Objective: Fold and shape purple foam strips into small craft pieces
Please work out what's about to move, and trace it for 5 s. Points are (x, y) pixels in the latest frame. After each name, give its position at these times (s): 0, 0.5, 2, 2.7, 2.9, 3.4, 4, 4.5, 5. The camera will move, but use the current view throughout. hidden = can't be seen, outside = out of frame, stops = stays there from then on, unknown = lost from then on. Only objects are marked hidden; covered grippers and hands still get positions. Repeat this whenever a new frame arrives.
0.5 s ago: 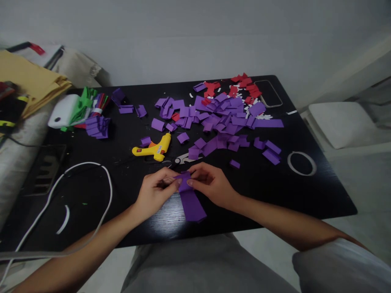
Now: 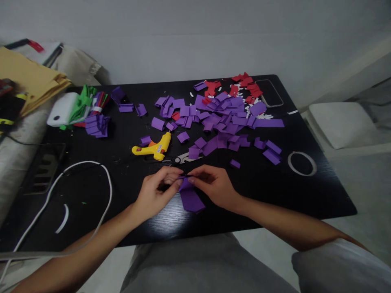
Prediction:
long purple foam strip: (189, 192) (184, 185) (180, 187) (184, 197) (185, 205) (184, 209) (187, 202) stops

